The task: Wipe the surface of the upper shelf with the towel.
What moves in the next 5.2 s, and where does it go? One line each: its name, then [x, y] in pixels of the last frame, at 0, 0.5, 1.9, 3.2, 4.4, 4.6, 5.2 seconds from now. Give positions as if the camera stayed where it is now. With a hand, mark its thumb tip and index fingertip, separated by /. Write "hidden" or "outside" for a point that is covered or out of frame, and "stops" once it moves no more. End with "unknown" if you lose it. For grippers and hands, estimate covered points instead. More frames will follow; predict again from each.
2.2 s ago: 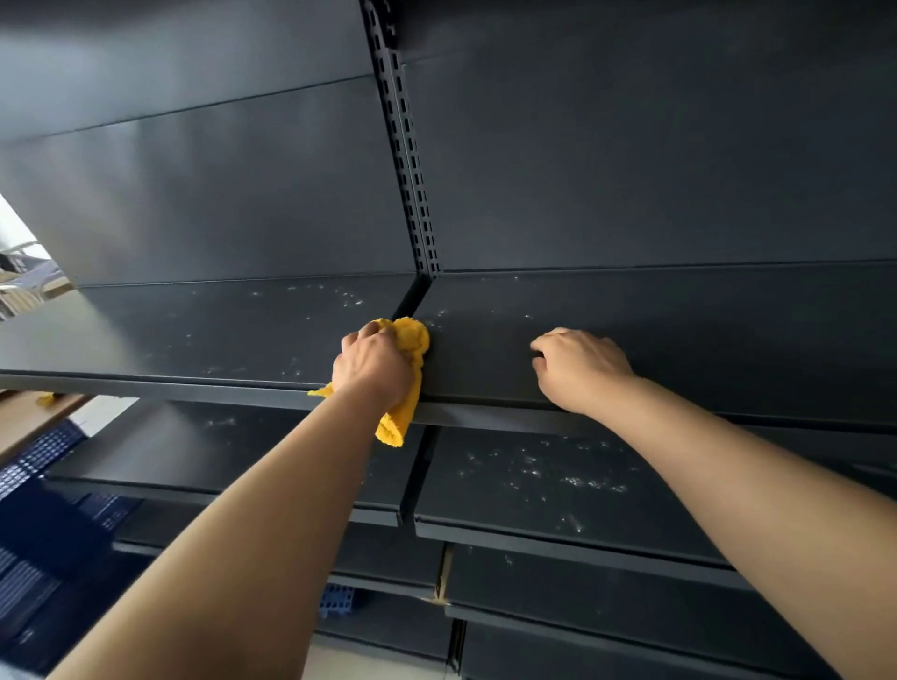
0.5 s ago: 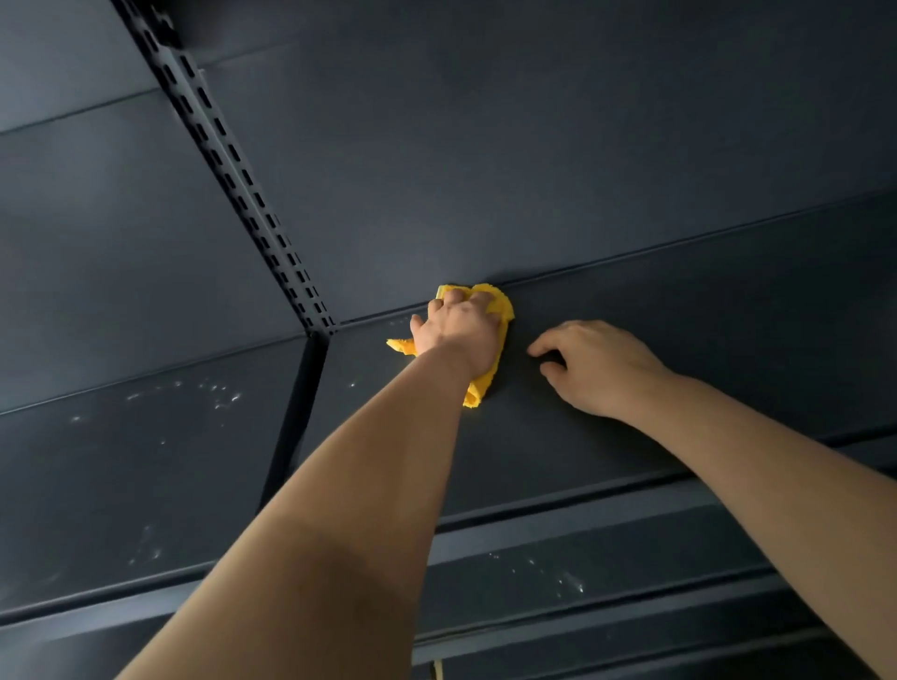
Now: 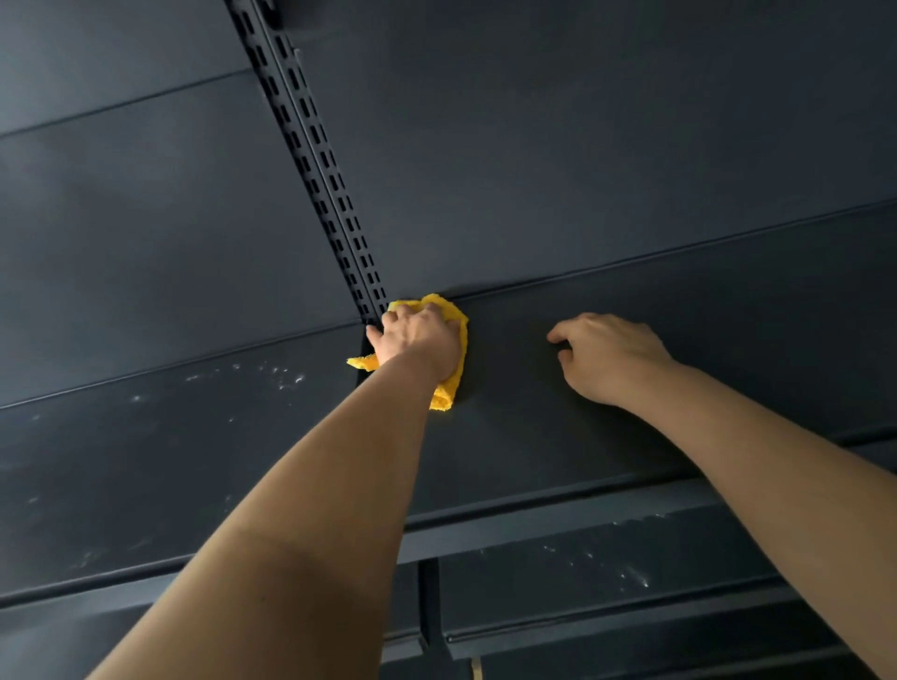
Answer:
yellow towel: [432, 341] [416, 399] [326, 441] [214, 433] [96, 446] [67, 458] [236, 498]
left hand: [449, 316]/[425, 313] [422, 390]/[404, 370] [321, 401]/[329, 368] [225, 391]/[204, 365] [97, 410]/[110, 385] [66, 434]/[79, 397] [222, 459]/[233, 400]
right hand: [566, 347]/[546, 329] [592, 411]/[574, 387] [356, 444]/[345, 424] [316, 428]/[310, 410] [181, 432]/[200, 421] [185, 436]/[192, 423] [214, 466]/[234, 414]

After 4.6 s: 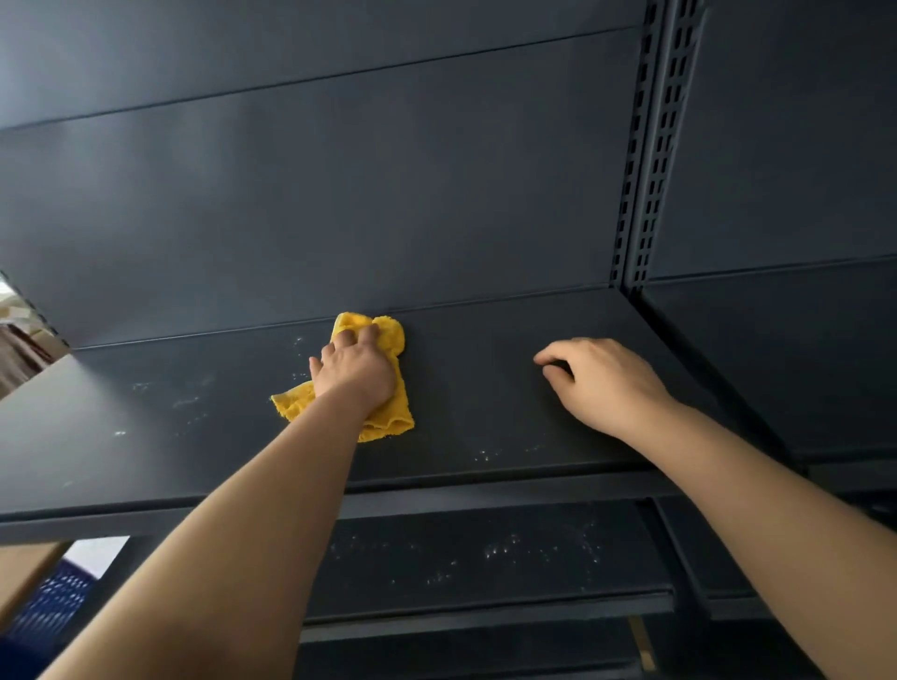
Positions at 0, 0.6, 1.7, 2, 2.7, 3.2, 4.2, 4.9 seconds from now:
yellow towel: [364, 376] [588, 424] [321, 444] [259, 453] [390, 387] [392, 352] [235, 371] [150, 447]
left hand: [376, 352]/[370, 321] [596, 383]/[575, 333] [141, 476]/[167, 459] [159, 457]/[178, 438] [191, 418]/[217, 413] [183, 404]/[187, 384] [76, 394]/[110, 375] [83, 409]/[112, 373]
right hand: [547, 359]/[532, 350] [644, 380]/[628, 339] [285, 442]/[306, 380] [235, 444]/[233, 410] [397, 378]/[395, 347] [397, 347]/[395, 309] [239, 366]/[224, 331] [143, 435]/[143, 395]

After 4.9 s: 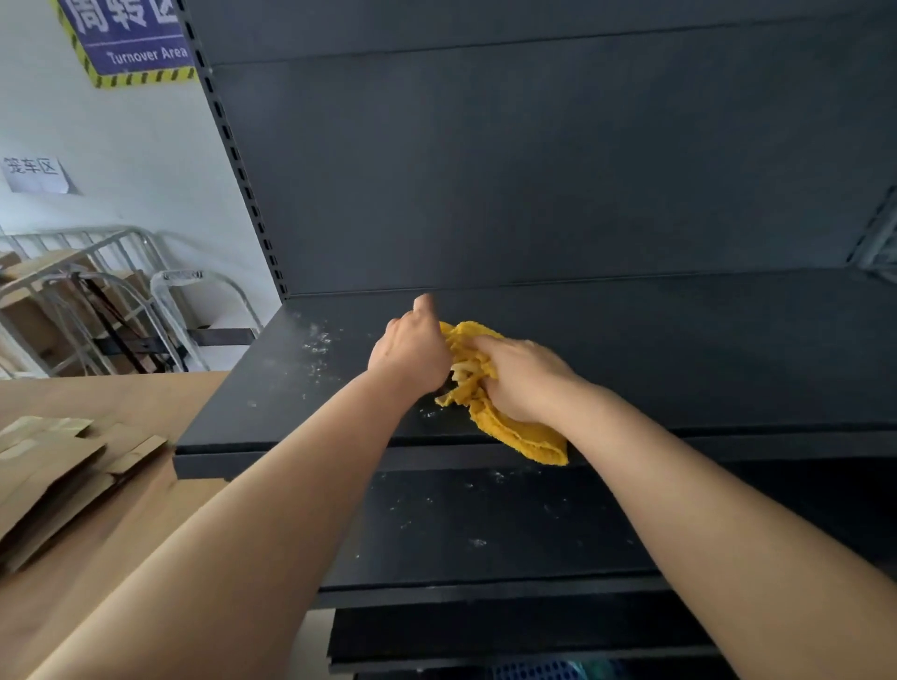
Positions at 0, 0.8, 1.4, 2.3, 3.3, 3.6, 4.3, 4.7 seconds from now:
yellow towel: [484, 386] [574, 411] [610, 396] [379, 397] [298, 334] [309, 318] [416, 318] [484, 334]
left hand: [418, 343]/[428, 311] [601, 383]/[544, 346] [649, 367]/[637, 327] [397, 379]/[402, 345] [301, 340]/[309, 303] [311, 319]/[315, 287] [428, 316]/[432, 284] [529, 328]/[505, 299]
right hand: [485, 372]/[465, 334] [685, 388]/[636, 351] [732, 395]/[685, 364] [515, 389]/[480, 375] [427, 340]/[416, 335] [428, 338]/[432, 329] [521, 346]/[504, 330] [599, 367]/[578, 352]

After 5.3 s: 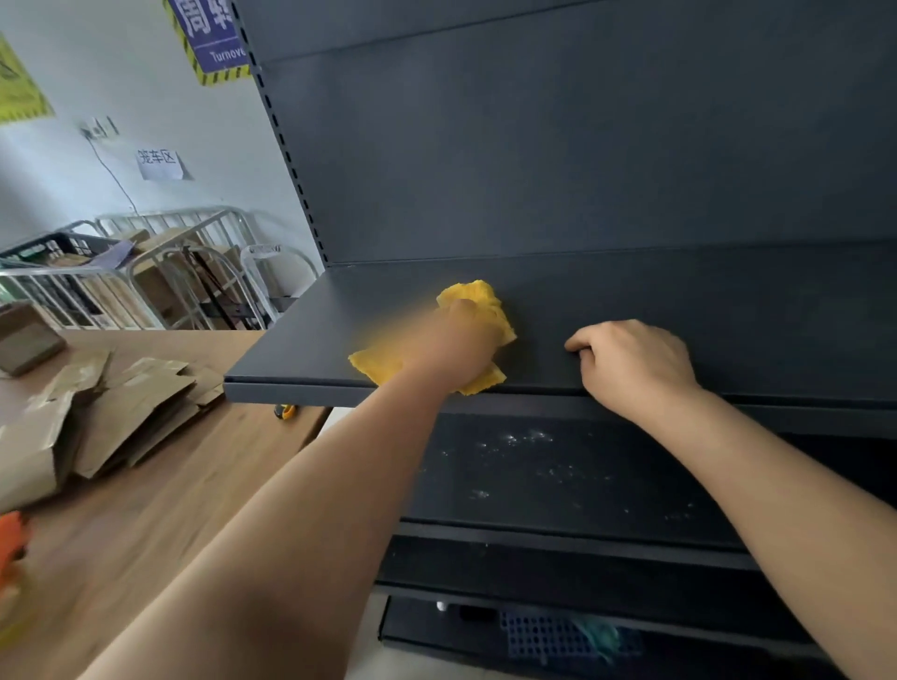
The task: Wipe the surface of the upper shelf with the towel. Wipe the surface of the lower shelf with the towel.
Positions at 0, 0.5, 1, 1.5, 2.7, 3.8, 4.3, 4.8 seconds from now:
yellow towel: [448, 336] [495, 307] [445, 282] [355, 279] [425, 344] [403, 516] [366, 482] [380, 483]
left hand: [493, 328]/[471, 303] [529, 302]/[526, 271] [460, 277]/[468, 256] [354, 283]/[362, 264] [437, 344]/[436, 322] [390, 493]/[410, 480] [360, 482]/[360, 454] [418, 467]/[389, 442]
right hand: [593, 342]/[563, 336] [601, 326]/[573, 316] [491, 303]/[475, 300] [427, 305]/[417, 307] [573, 383]/[550, 367] [500, 527]/[489, 507] [484, 520]/[480, 495] [478, 523]/[502, 475]

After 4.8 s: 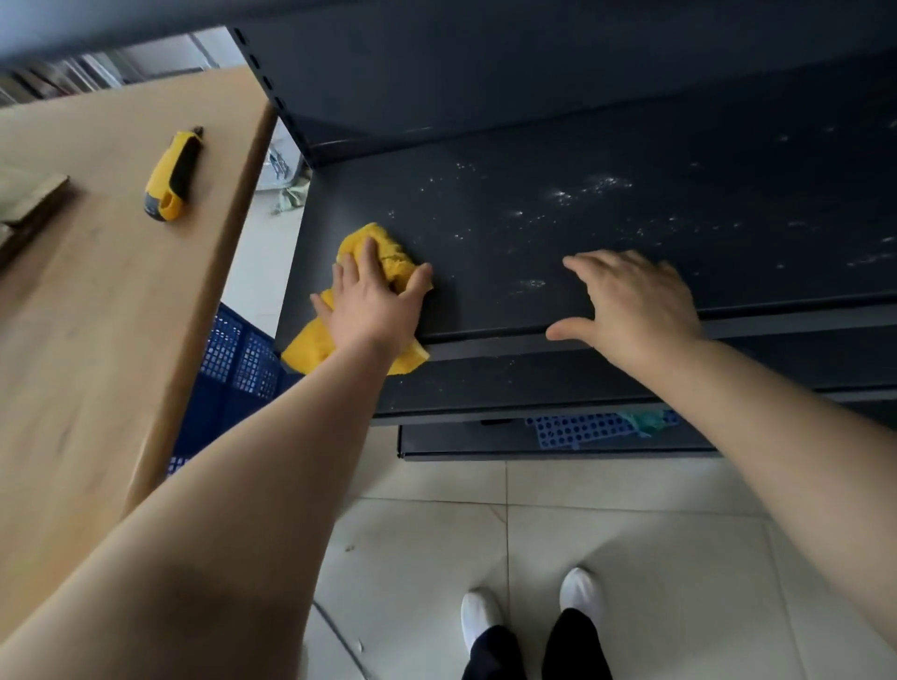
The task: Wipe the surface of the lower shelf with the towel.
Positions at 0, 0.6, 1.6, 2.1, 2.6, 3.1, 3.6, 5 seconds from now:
yellow towel: [364, 297] [462, 276] [412, 205] [439, 192] [362, 193] [345, 252] [502, 257] [748, 235]
left hand: [421, 263]/[364, 234] [503, 264]/[494, 211] [448, 183]/[408, 152] [463, 179]/[443, 148] [370, 190]/[351, 168] [364, 250]/[324, 212] [543, 241]/[499, 200] [498, 259]/[499, 216]
right hand: [539, 327]/[565, 250] [540, 325]/[568, 248] [543, 333]/[563, 236] [570, 259]/[563, 243] [544, 266]/[557, 247] [570, 264]/[567, 219] [654, 293]/[642, 248] [730, 253]/[731, 199]

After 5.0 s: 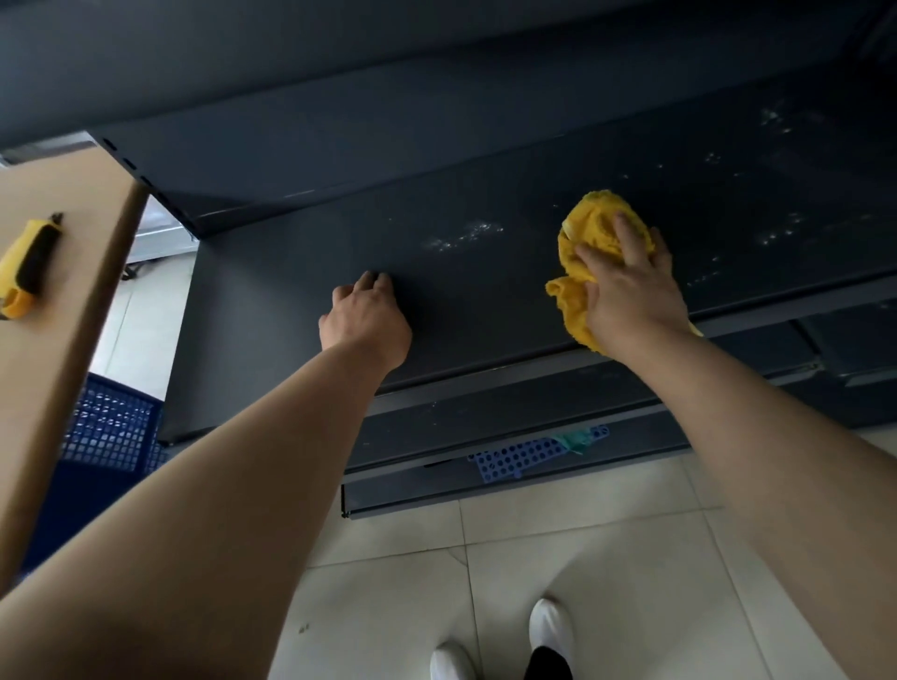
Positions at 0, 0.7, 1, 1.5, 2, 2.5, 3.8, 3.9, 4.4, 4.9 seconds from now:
yellow towel: [600, 266] [418, 279] [394, 246] [513, 217] [595, 235] [473, 304] [738, 209] [765, 205] [595, 254] [350, 320]
left hand: [381, 313]/[381, 271] [341, 301]/[337, 280] [350, 289]/[351, 244] [424, 276]/[412, 243] [454, 270]/[439, 234] [391, 281]/[405, 273] [793, 225]/[749, 168] [819, 224]/[773, 168] [619, 289]/[594, 220] [379, 349]/[337, 291]
right hand: [588, 284]/[581, 235] [428, 288]/[395, 254] [401, 251]/[370, 220] [514, 231]/[490, 189] [577, 256]/[574, 201] [485, 253]/[477, 242] outside/[866, 236] outside/[865, 244] [740, 306]/[712, 260] [545, 346]/[520, 318]

